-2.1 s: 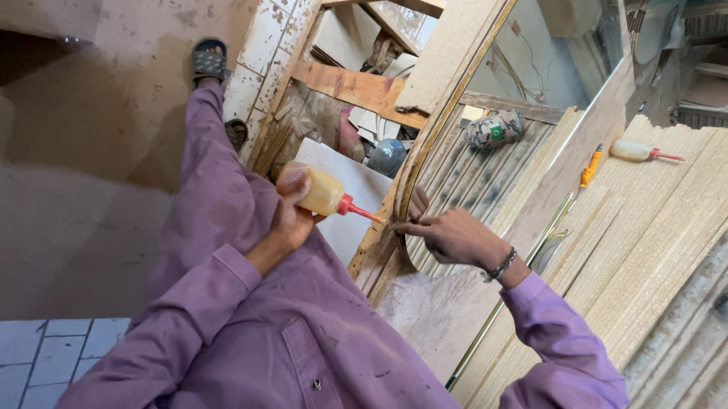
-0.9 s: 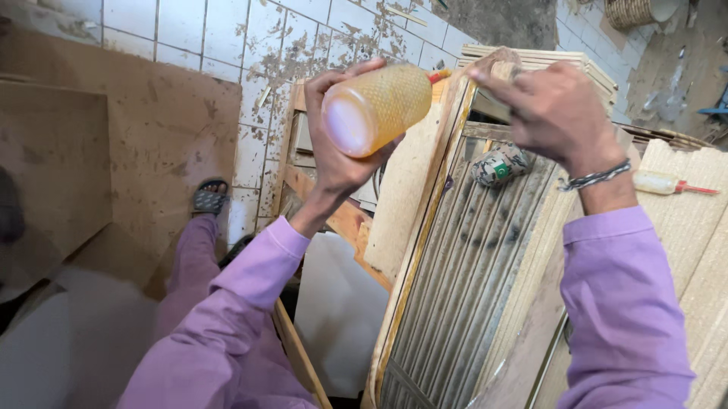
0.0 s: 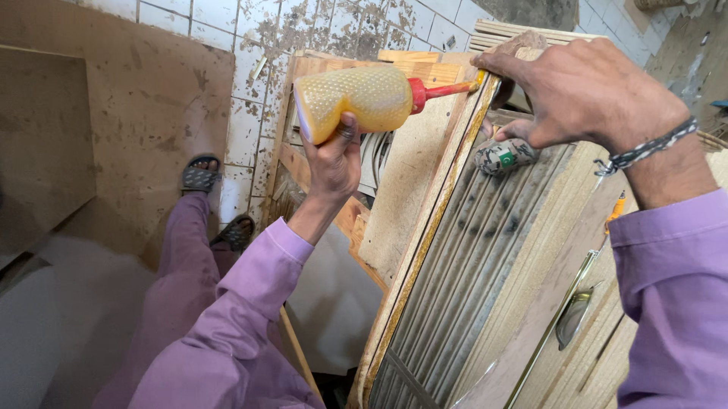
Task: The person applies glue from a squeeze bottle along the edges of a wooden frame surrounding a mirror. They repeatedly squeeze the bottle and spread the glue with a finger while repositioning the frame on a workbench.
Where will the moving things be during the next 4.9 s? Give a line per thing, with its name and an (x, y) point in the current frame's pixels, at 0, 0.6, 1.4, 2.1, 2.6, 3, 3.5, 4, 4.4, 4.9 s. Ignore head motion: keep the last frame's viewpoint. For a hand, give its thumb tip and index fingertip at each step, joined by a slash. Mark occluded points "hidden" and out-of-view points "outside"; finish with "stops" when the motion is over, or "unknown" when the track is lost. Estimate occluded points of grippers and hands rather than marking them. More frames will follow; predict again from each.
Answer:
yellow glue squeeze bottle with red nozzle: (357, 101) (325, 194) (329, 317) (309, 288) (290, 320) (276, 359) (284, 382) (308, 373) (276, 356) (283, 343)
left hand: (347, 117)/(334, 94) (314, 198)/(310, 179) (352, 311)/(327, 291) (320, 294)/(281, 257) (282, 321)/(273, 297) (267, 359)/(270, 333) (272, 381)/(289, 351) (293, 370)/(313, 348) (262, 351)/(283, 329) (266, 340)/(287, 318)
right hand: (496, 136)/(483, 54) (490, 184)/(447, 144) (441, 255)/(434, 181) (438, 273)/(417, 211) (421, 327)/(388, 280) (409, 372)/(368, 334) (414, 402)/(355, 372) outside/(358, 391) outside/(351, 401) (444, 306)/(411, 290)

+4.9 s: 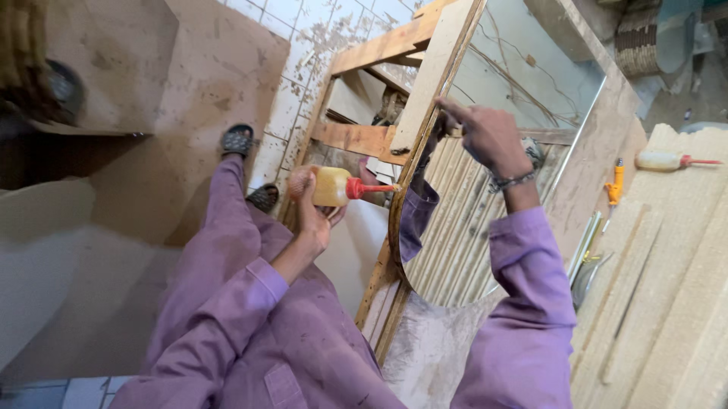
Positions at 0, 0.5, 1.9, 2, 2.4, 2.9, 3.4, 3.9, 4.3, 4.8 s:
yellow glue squeeze bottle with red nozzle: (323, 186) (316, 160) (482, 344) stops
arched mirror with wooden frame: (500, 142) (500, 142) (472, 132) (475, 134) (401, 120) (425, 149) (462, 143) (437, 145) (444, 150) (439, 153)
left hand: (310, 179)/(325, 180) (294, 147)/(322, 146) (405, 226)/(394, 211) (400, 226)/(391, 214) (309, 79)/(307, 82) (399, 21)/(383, 29) (397, 46)/(391, 37) (383, 40)/(377, 30) stops
right hand: (471, 125)/(445, 106) (413, 236)/(386, 228) (467, 328)/(483, 359) (444, 318)/(454, 331) (361, 255)/(366, 252) (317, 194)/(323, 196) (406, 206)/(428, 210) (555, 150)/(573, 178) (574, 109)/(598, 134) (565, 98)/(595, 109)

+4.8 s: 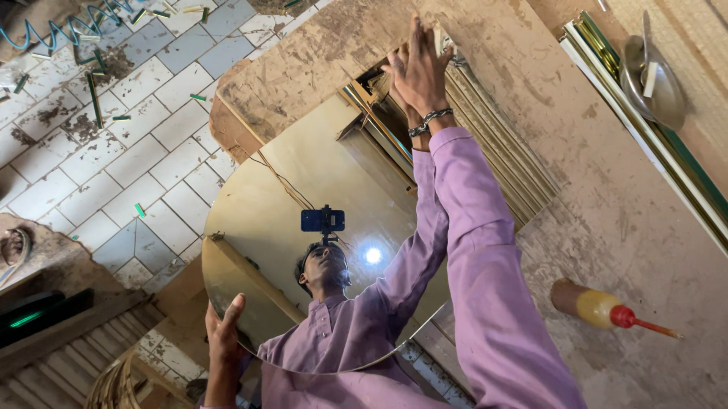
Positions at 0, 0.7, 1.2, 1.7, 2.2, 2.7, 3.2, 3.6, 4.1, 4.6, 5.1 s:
yellow glue squeeze bottle with red nozzle: (587, 304) (587, 304) (591, 287) (208, 341) (170, 280) (202, 275) (226, 303) (256, 335) (300, 345) (280, 371) (185, 344)
arched mirror with wooden frame: (375, 210) (371, 209) (392, 185) (381, 188) stops
left hand: (238, 297)/(233, 283) (232, 312)/(207, 282) (258, 273)/(241, 248) (213, 379)/(133, 364) (165, 295)/(131, 275) (174, 293)/(180, 265) (204, 325)/(201, 302) (242, 360)/(235, 342) (289, 370)/(286, 349) (268, 399)/(265, 369) (180, 365)/(148, 344)
right hand: (387, 55)/(418, 17) (594, 352)/(613, 345) (586, 287)/(650, 284) (217, 341)/(217, 295) (264, 231)/(248, 178) (241, 248)/(232, 204) (257, 261)/(225, 233) (283, 306)/(250, 286) (324, 307)/(286, 327) (313, 352)/(280, 364) (281, 251)/(246, 267)

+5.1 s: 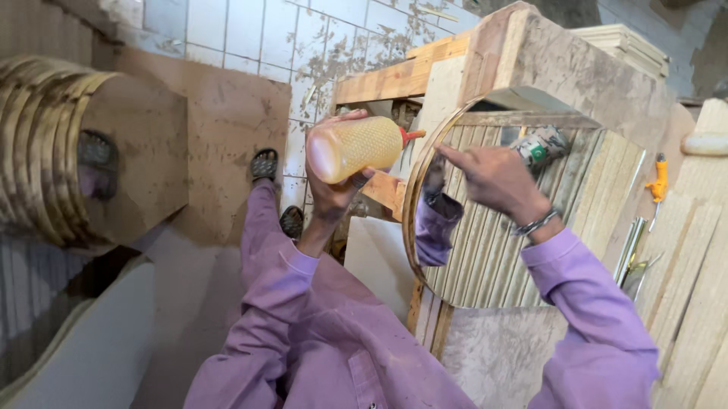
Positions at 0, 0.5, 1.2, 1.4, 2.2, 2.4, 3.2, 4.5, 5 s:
yellow glue squeeze bottle with red nozzle: (355, 148) (386, 85) (346, 130) (336, 152) (329, 228) (334, 240) (327, 245) (346, 247) (333, 244)
left hand: (376, 166)/(341, 114) (389, 95)/(373, 62) (333, 138)/(334, 111) (322, 158)/(325, 134) (314, 235)/(318, 215) (319, 245)/(326, 228) (312, 251)/(327, 229) (331, 248)/(344, 234) (316, 244)/(332, 233)
right hand: (470, 164)/(438, 145) (469, 142)/(479, 91) (458, 155)/(448, 112) (451, 172)/(426, 133) (453, 222)/(405, 203) (458, 236)/(403, 223) (438, 268)/(407, 247) (454, 261)/(409, 250) (456, 178)/(432, 150)

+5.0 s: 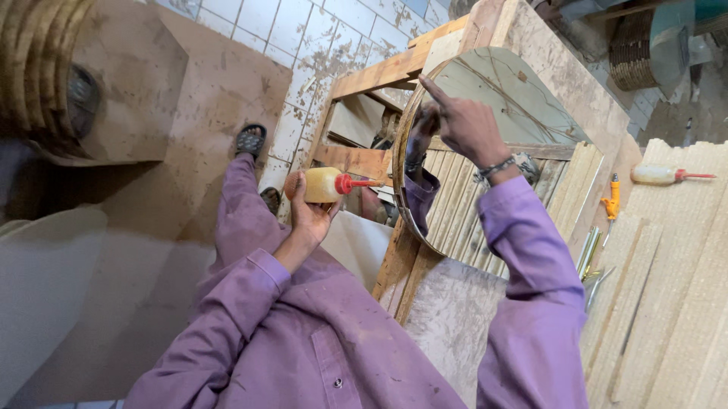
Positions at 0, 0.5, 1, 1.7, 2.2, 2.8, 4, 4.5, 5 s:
yellow glue squeeze bottle with red nozzle: (315, 185) (331, 174) (337, 158) (469, 359) (479, 354) (479, 354) (515, 350) (447, 76) outside
arched mirror with wooden frame: (500, 167) (500, 167) (500, 167) (486, 167) (485, 164) (443, 125) (493, 174) stops
left hand: (299, 176)/(316, 176) (313, 163)/(330, 168) (327, 133)/(345, 151) (397, 232)/(392, 221) (391, 196)/(386, 196) (363, 10)/(341, 20) (408, 182)/(395, 140) (475, 104)/(453, 24) outside
right hand: (445, 115)/(428, 83) (434, 126)/(417, 95) (448, 234)/(435, 199) (456, 348)/(490, 390) (424, 338)/(425, 331) (363, 254)/(364, 242) (522, 340)/(555, 378) (502, 78)/(466, 56) (485, 39)/(507, 2)

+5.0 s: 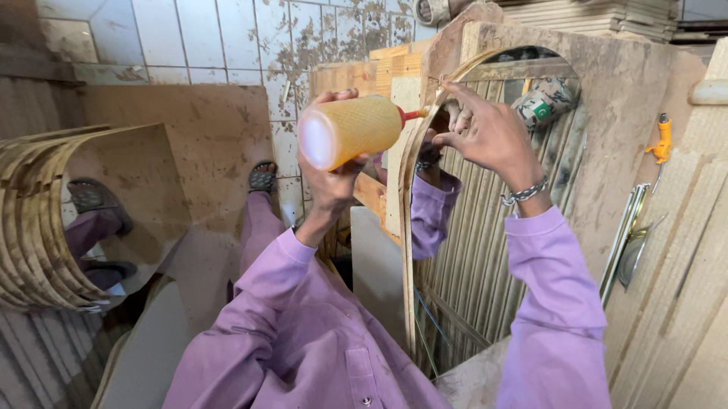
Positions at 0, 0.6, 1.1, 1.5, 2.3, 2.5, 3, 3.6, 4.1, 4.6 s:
yellow glue squeeze bottle with red nozzle: (350, 130) (337, 127) (321, 166) (322, 196) (337, 232) (340, 248) (335, 298) (348, 296) (344, 295) (349, 313)
left hand: (371, 151)/(324, 96) (336, 141)/(317, 101) (307, 177)/(301, 149) (307, 206)/(306, 188) (322, 245)/(324, 226) (325, 262)/(327, 242) (325, 319)/(326, 290) (354, 326)/(329, 297) (336, 318)/(327, 296) (337, 331)/(337, 311)
right hand: (434, 143)/(450, 83) (434, 149)/(425, 111) (442, 153)/(422, 117) (447, 177)/(403, 158) (453, 238)/(401, 234) (450, 254)/(401, 249) (438, 289)/(401, 277) (443, 253)/(409, 237) (447, 280)/(405, 270) (447, 316)/(408, 307)

